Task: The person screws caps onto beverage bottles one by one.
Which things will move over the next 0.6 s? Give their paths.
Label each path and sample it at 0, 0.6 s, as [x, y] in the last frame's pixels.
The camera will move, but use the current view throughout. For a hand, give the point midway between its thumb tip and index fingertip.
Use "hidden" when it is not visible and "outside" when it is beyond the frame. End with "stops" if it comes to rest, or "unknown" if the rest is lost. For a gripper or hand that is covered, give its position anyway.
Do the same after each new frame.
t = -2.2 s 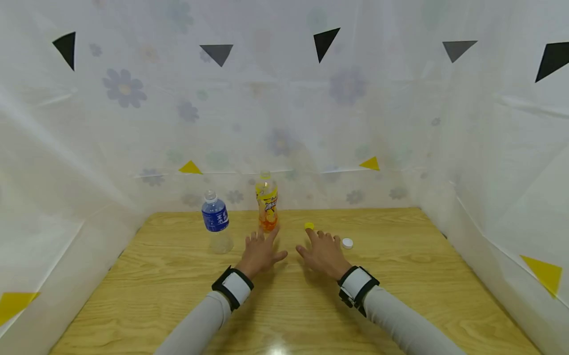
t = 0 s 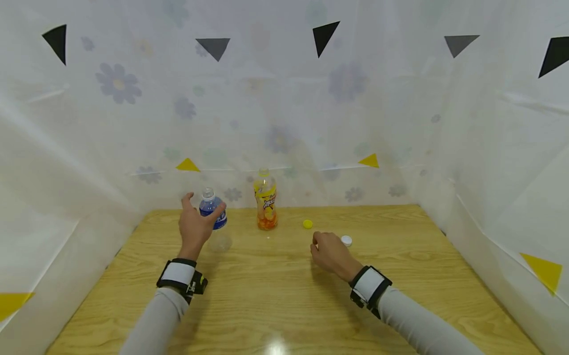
left hand: [209, 199] [219, 209]

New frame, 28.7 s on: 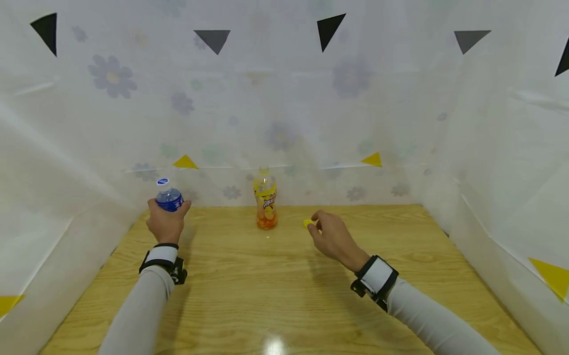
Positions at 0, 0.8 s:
left hand: [175, 199] [171, 152]

